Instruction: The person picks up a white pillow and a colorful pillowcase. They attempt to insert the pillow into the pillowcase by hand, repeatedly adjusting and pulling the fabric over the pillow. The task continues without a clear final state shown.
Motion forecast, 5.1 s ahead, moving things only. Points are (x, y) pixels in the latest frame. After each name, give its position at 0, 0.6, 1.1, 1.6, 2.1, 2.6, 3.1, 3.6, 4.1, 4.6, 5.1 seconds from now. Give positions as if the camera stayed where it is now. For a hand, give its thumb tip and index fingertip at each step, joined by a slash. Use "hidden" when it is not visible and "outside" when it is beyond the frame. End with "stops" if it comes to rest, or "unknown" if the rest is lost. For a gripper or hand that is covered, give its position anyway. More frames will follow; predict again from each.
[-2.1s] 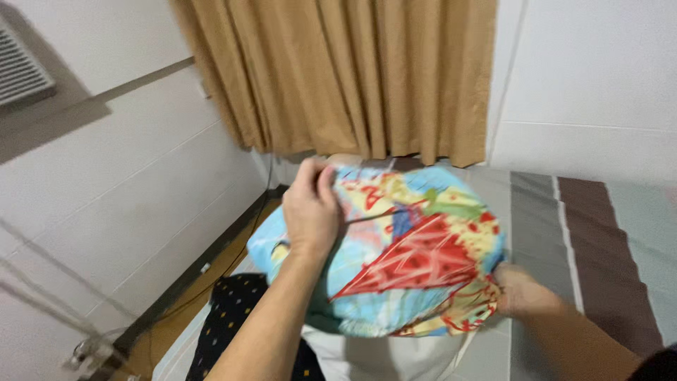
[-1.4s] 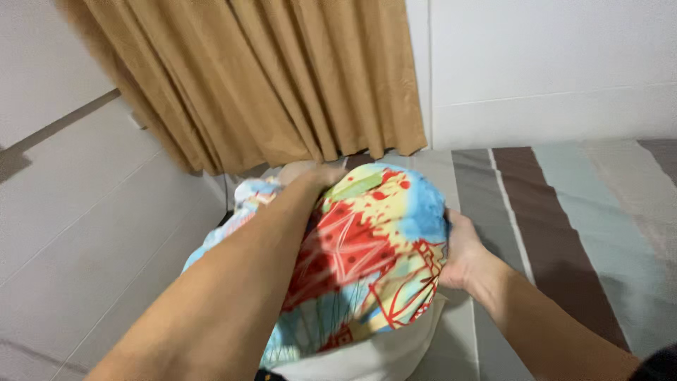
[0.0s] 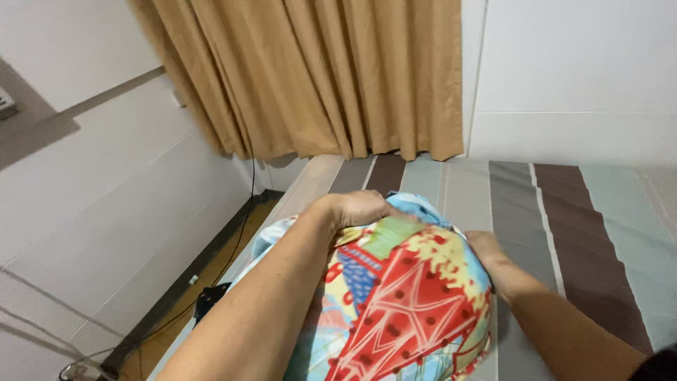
colorful printed pillowcase: (397, 296) (364, 276) (333, 231) (319, 204) (315, 206) (290, 202) (304, 195) (310, 191) (312, 177) (304, 198) (253, 243)
white pillow: (481, 355) outside (346, 348) (359, 321) (349, 313) (329, 316) (330, 302) (336, 309) (326, 282) (354, 297) (339, 319)
left hand: (412, 220)/(403, 230) (334, 190)/(303, 167) (291, 175)/(283, 183) (343, 309)/(353, 251) (269, 266)/(271, 262) (271, 266)/(269, 259) (292, 261)/(288, 252) (299, 261)/(298, 235) (233, 212)/(243, 213) (300, 270)/(273, 249) (290, 286)/(230, 248)
right hand: (457, 236)/(445, 249) (445, 235)/(424, 242) (386, 258)/(373, 266) (393, 236)/(378, 242) (390, 240)/(381, 245) (331, 237)/(324, 243) (320, 247)/(318, 233) (312, 260)/(317, 246) (323, 218)/(327, 236) (361, 206)/(358, 210) (307, 232)/(304, 241)

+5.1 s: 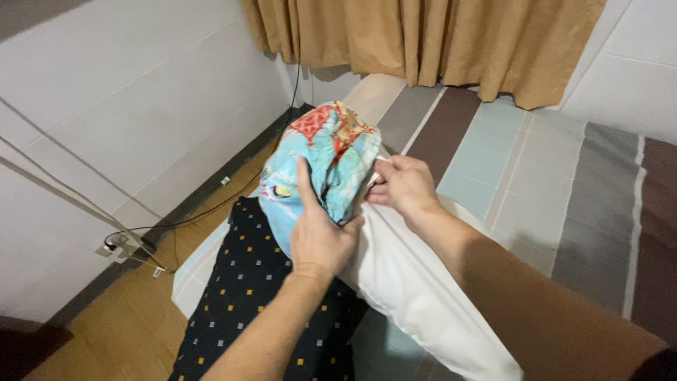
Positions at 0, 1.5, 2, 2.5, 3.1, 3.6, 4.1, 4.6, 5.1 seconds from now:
colorful printed pillowcase: (323, 164) (373, 209) (388, 236) (415, 254) (431, 237) (451, 258) (484, 261) (473, 219) (508, 212)
white pillow: (402, 265) (458, 357) (482, 364) (470, 372) outside outside outside outside (482, 369)
left hand: (356, 219)/(296, 164) (424, 214)/(431, 201) (469, 282)/(477, 264) (397, 293)/(407, 267) (472, 278)/(458, 247) (485, 342)/(489, 304) (518, 355)/(504, 335) (477, 269)/(477, 258) (463, 233)/(461, 230)
right hand: (379, 163)/(373, 173) (442, 277)/(451, 289) (481, 272)/(479, 250) (520, 344)/(500, 319) (497, 328)/(539, 276) (558, 323)/(542, 296) (602, 335)/(602, 325) (624, 350)/(621, 362) outside

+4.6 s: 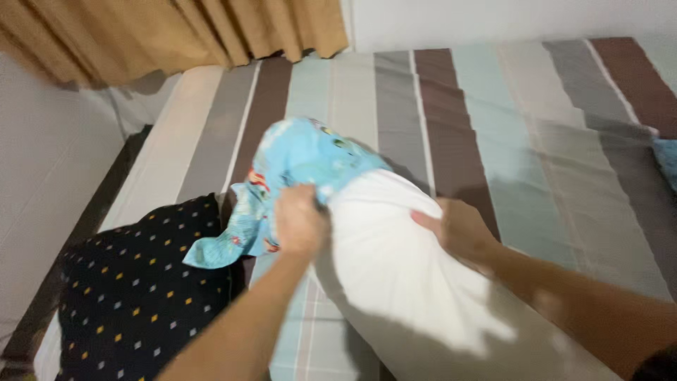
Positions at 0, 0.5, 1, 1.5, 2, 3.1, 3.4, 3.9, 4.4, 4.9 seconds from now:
colorful printed pillowcase: (296, 169) (332, 152) (370, 200) (381, 206) (372, 215) (388, 204) (382, 200) (383, 201) (429, 201) (427, 186)
white pillow: (418, 280) (349, 285) (360, 324) (375, 325) (368, 336) (360, 323) (344, 329) (348, 329) (372, 322) (368, 315)
left hand: (317, 209)/(315, 200) (305, 185)/(305, 183) (357, 261)/(359, 253) (330, 263)/(324, 267) (362, 280)/(355, 279) (331, 254)/(329, 245) (314, 224)/(314, 203) (300, 211)/(298, 207) (351, 202)/(356, 216) (363, 239)/(338, 231)
right hand: (414, 217)/(426, 226) (408, 253)/(402, 270) (368, 261)/(376, 260) (435, 270)/(437, 259) (396, 225)/(415, 203) (346, 273)/(348, 234) (334, 259)/(340, 261) (361, 263)/(368, 252) (361, 218)/(370, 182) (378, 195)/(375, 180)

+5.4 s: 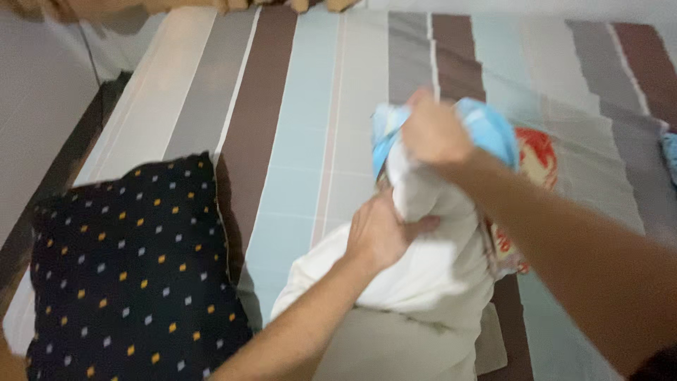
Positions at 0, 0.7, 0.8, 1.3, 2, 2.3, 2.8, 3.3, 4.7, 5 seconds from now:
colorful printed pillowcase: (481, 143) (467, 169) (446, 184) (442, 200) (426, 212) (425, 140) (445, 117) (482, 148) (526, 184) (526, 190)
white pillow: (397, 291) (401, 286) (382, 307) (390, 307) (391, 305) (376, 289) (371, 272) (369, 262) (378, 270) (381, 281)
left hand: (437, 223)/(399, 188) (363, 188)/(384, 181) (347, 162)/(383, 172) (374, 173)/(394, 186) (341, 181)/(367, 184) (341, 156)/(357, 165) (375, 176)/(343, 152) (463, 222)/(454, 191) (500, 234)/(497, 219) (509, 241)/(503, 219)
right hand: (414, 118)/(413, 110) (383, 174)/(383, 154) (365, 215)/(364, 202) (423, 119)/(451, 115) (391, 187)/(380, 153) (388, 165)/(380, 150) (371, 106)/(385, 93) (378, 143)/(371, 135) (465, 165)/(473, 159) (423, 138)/(425, 142)

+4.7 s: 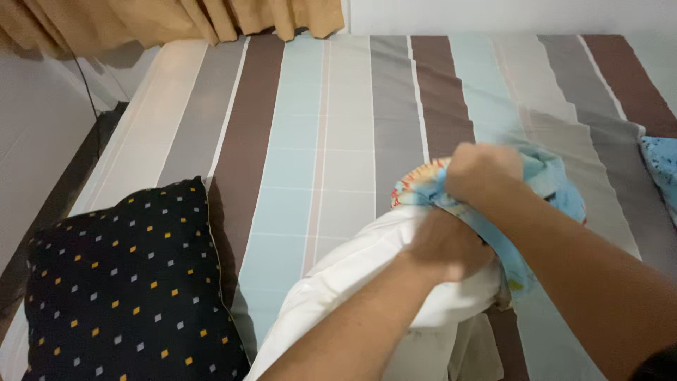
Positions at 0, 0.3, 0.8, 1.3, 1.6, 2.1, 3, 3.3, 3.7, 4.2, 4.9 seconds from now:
colorful printed pillowcase: (518, 190) (515, 197) (471, 210) (409, 173) (403, 164) (412, 160) (366, 203) (352, 174) (345, 175) (337, 192) (297, 169)
white pillow: (376, 280) (381, 292) (369, 304) (375, 298) (370, 301) (365, 295) (333, 330) (338, 307) (342, 299) (344, 323) (330, 296)
left hand: (492, 241)/(490, 227) (504, 248)/(499, 226) (468, 221)/(466, 195) (383, 188)/(385, 179) (366, 190)/(368, 184) (352, 199)/(356, 190) (265, 205)/(265, 197) (331, 237)/(341, 201) (299, 249)/(304, 250) (304, 277)/(297, 246) (284, 230)/(296, 214)
right hand: (458, 174)/(466, 169) (413, 151)/(416, 154) (352, 197)/(357, 202) (399, 226)/(410, 160) (382, 215)/(371, 183) (378, 174)/(381, 159) (346, 301)/(347, 296) (333, 247)/(341, 233) (392, 224)/(389, 210) (382, 277)/(376, 263) (364, 259)/(378, 263)

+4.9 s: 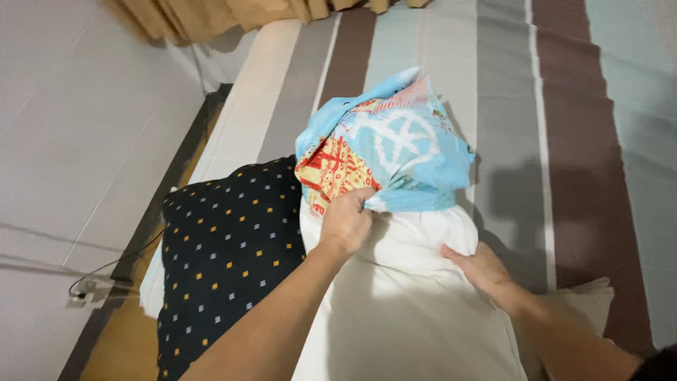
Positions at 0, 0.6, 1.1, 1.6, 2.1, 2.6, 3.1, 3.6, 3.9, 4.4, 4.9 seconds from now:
colorful printed pillowcase: (381, 148) (387, 55) (368, 153) (360, 149) (364, 150) (356, 175) (362, 170) (359, 174) (341, 162) (336, 172) (334, 188)
white pillow: (402, 280) (435, 251) (421, 280) (430, 273) (420, 262) (429, 294) (425, 291) (423, 297) (425, 290) (423, 286) (393, 307)
left hand: (363, 209)/(376, 194) (339, 96)/(343, 53) (371, 203)/(378, 174) (396, 203)/(384, 181) (356, 191)/(346, 166) (393, 248)/(383, 236) (371, 194)/(356, 152) (300, 159)/(277, 137) (396, 214)/(393, 192) (371, 222)/(379, 198) (367, 251)/(366, 230)
right hand: (440, 248)/(452, 253) (386, 187)/(417, 191) (370, 232)/(380, 241) (417, 166)/(410, 155) (369, 252)/(375, 213) (395, 272)/(400, 264) (415, 213)/(401, 198) (410, 238)/(401, 210) (404, 206)/(398, 195) (427, 187)/(419, 179) (400, 279)/(393, 251)

